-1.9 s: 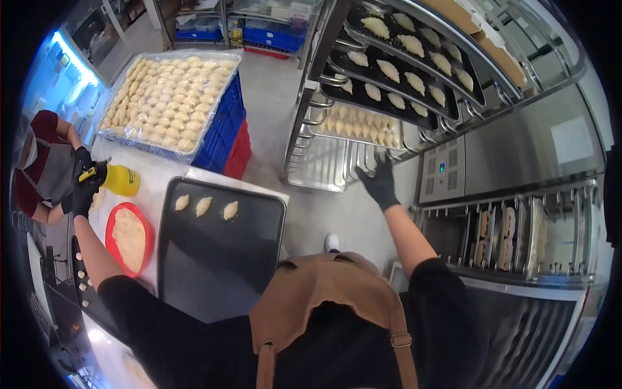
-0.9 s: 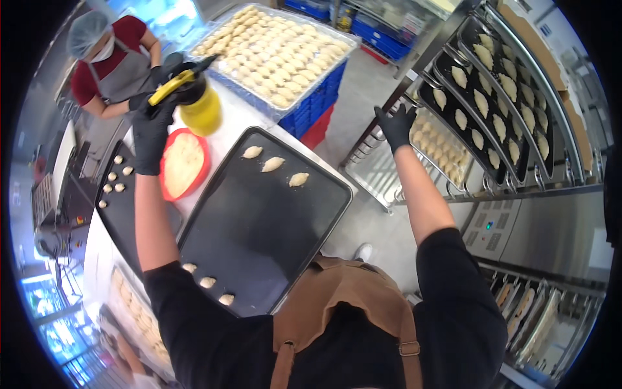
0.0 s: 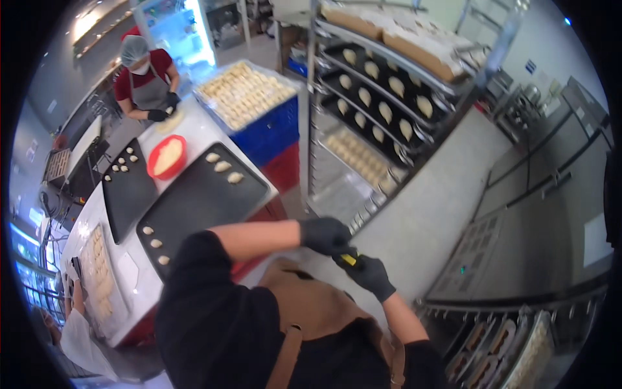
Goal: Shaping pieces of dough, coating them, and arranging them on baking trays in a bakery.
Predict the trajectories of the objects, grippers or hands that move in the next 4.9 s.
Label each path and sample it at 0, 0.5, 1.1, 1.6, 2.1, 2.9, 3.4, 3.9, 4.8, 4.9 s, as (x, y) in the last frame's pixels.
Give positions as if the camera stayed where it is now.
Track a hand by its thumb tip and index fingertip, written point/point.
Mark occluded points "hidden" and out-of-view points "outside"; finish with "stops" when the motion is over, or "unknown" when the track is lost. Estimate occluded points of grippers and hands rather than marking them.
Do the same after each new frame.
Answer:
yellow pump spray bottle: (348, 259) (364, 274) (377, 257) (381, 260) (402, 275) (409, 278) (413, 276) (450, 252) (462, 229) (461, 228)
tall steel rolling tray rack: (374, 117) (374, 117) (374, 117) (374, 117) (374, 117) (374, 117) (374, 117) (374, 117) (414, 145) (412, 145)
left hand: (346, 247)/(337, 243) (354, 260)/(349, 259) (356, 256)/(351, 253) (361, 255)/(354, 252) (335, 272)/(330, 266) (369, 259)/(367, 258) (406, 225)/(411, 210) (405, 205)/(392, 188) (392, 201)/(388, 200) (394, 214)/(391, 211)
right hand: (348, 266)/(355, 263) (350, 282)/(355, 275) (354, 272)/(356, 263) (360, 276)/(366, 266) (373, 289)/(377, 277) (383, 286)/(388, 271) (417, 268)/(416, 279) (455, 247)/(456, 254) (463, 232)/(467, 236) (463, 231)/(466, 234)

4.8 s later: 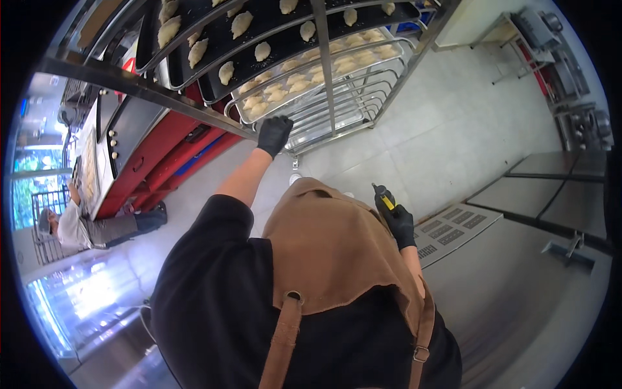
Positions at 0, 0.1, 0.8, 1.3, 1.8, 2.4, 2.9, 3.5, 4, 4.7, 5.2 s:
yellow pump spray bottle: (387, 204) (388, 201) (397, 201) (402, 209) (398, 218) (388, 227) (359, 193) (248, 212) (210, 214) (202, 188) (172, 182)
tall steel rolling tray rack: (287, 58) (281, 59) (294, 62) (294, 53) (300, 51) (294, 52) (163, 57) stops
silver tray of shaped dough pieces: (306, 83) (306, 83) (306, 83) (306, 83) (306, 83) (306, 83) (306, 83) (316, 81) (310, 83) (303, 87) (278, 97)
left hand: (286, 126)/(284, 124) (289, 143)/(288, 137) (268, 130)/(268, 129) (355, 79)/(352, 65) (357, 73)/(350, 58) (356, 97)/(351, 91) (224, 143)/(229, 144) (256, 78)/(262, 77) (254, 82)/(261, 80) (240, 103)/(249, 98) (201, 125)/(215, 120)
right hand: (383, 209)/(392, 217) (385, 206)/(395, 214) (393, 207)/(401, 216) (400, 208)/(406, 216) (397, 221)/(402, 229) (387, 228)/(393, 236) (363, 193)/(362, 203) (258, 223)/(252, 226) (211, 230)/(209, 230) (206, 201)/(211, 199) (174, 163)/(178, 174)

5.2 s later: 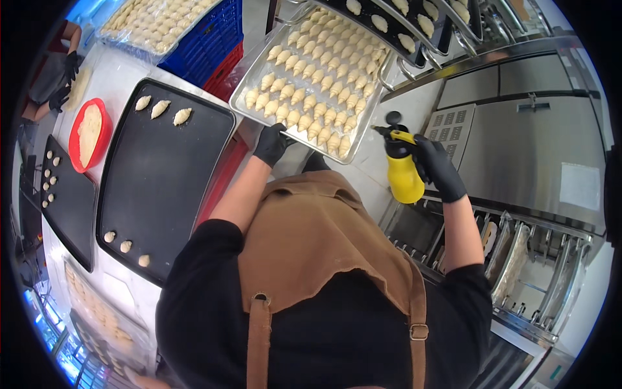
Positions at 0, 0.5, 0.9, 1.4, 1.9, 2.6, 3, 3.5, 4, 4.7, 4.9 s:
yellow pump spray bottle: (402, 169) (331, 102) (339, 90) (372, 109) (402, 130) (376, 151) (387, 140) (355, 77) (330, 44) (384, 76) (371, 98)
silver tray of shaped dough pieces: (316, 83) (309, 85) (317, 67) (324, 73) (335, 65) (332, 64) (332, 62) (325, 75) (327, 79) stops
left hand: (281, 131)/(286, 122) (286, 123)/(287, 110) (304, 103)/(303, 91) (297, 120)/(298, 106) (314, 103)/(311, 89) (311, 103)/(314, 98) (310, 115)/(315, 109) (307, 139)/(308, 132) (312, 154)/(309, 147) stops
right hand: (423, 140)/(413, 154) (317, 63)/(326, 84) (333, 36)/(337, 58) (394, 60)/(373, 74) (410, 98)/(400, 116) (392, 123)/(381, 140) (413, 109)/(401, 124) (358, 36)/(357, 53) (354, 15)/(349, 30) (388, 43)/(385, 61) (372, 59)/(377, 78)

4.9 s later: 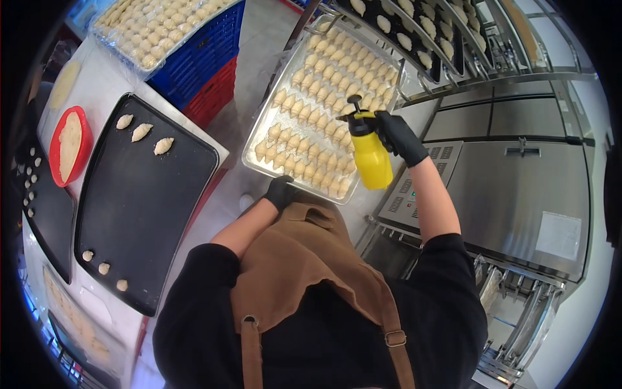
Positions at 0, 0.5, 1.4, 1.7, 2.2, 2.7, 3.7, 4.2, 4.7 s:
yellow pump spray bottle: (369, 154) (341, 126) (389, 186) (376, 194) (344, 84) (365, 118) (392, 179) (377, 199) (351, 141)
silver tray of shaped dough pieces: (323, 112) (325, 120) (326, 122) (327, 120) (330, 115) (329, 107) (336, 112) (358, 62) (367, 52)
left hand: (296, 186)/(296, 181) (295, 179)/(299, 177) (291, 178)/(295, 177) (287, 181)/(291, 179) (286, 188)/(290, 184) (288, 190)/(291, 185) (292, 176)/(296, 175) (330, 101)/(332, 100) (344, 78)/(343, 67)
right hand: (379, 110)/(379, 131) (342, 82)/(342, 104) (398, 149)/(395, 165) (378, 156)/(377, 175) (391, 63)/(377, 67) (409, 104)/(400, 101) (439, 145)/(411, 150) (397, 195)/(391, 204) (364, 147)/(364, 146)

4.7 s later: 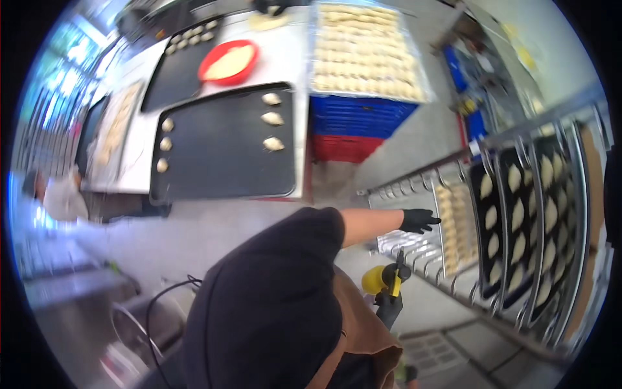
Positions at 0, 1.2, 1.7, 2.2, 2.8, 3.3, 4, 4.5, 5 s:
yellow pump spray bottle: (382, 278) (126, 168) stops
tall steel rolling tray rack: (491, 229) (491, 229) (468, 236) (477, 224) (456, 224) stops
small rolled dough piece: hidden hidden hidden hidden hidden (421, 190) (418, 175) (419, 176) (436, 197)
left hand: (432, 230)/(441, 221) (122, 161)/(124, 154) (147, 161)/(141, 151) (221, 153)/(221, 137) (235, 194)/(242, 188) (238, 182)/(246, 176) (258, 189)/(268, 181) (262, 185)/(272, 175) (205, 87)/(212, 93)
right hand: (383, 291)/(384, 291) (378, 240)/(383, 242) (422, 256)/(423, 256) (414, 271)/(419, 271) (370, 257)/(369, 265) (417, 186)/(424, 186) (414, 178)/(417, 177) (415, 177)/(417, 169) (433, 187)/(437, 184)

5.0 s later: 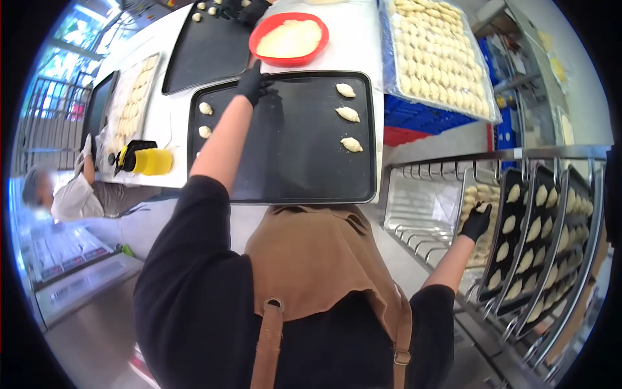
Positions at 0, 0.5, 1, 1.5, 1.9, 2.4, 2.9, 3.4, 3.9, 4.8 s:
red bowl of crumb coating: (289, 39) (290, 40) (275, 81) (277, 137) (266, 134) (264, 137) (264, 141) (263, 112) (248, 106) (263, 101)
small rolled dough piece: (482, 207) (426, 203) (328, 112) (305, 129) (289, 143) (297, 144) (293, 145) (294, 110) (286, 105) (280, 93)
left hand: (262, 64)/(267, 71) (271, 52)/(274, 54) (248, 100)/(255, 100) (251, 157)/(259, 155) (245, 157)/(253, 155) (243, 159)/(250, 153) (241, 165)/(247, 159) (243, 137)/(248, 133) (239, 123)/(230, 110) (248, 103)/(246, 91)
right hand: (481, 199)/(483, 195) (431, 208)/(428, 194) (328, 122)/(331, 105) (264, 157)/(264, 129) (291, 161)/(289, 140) (295, 141)/(294, 136) (295, 142)/(293, 139) (296, 108)/(297, 105) (286, 100)/(288, 98) (279, 97)/(276, 86)

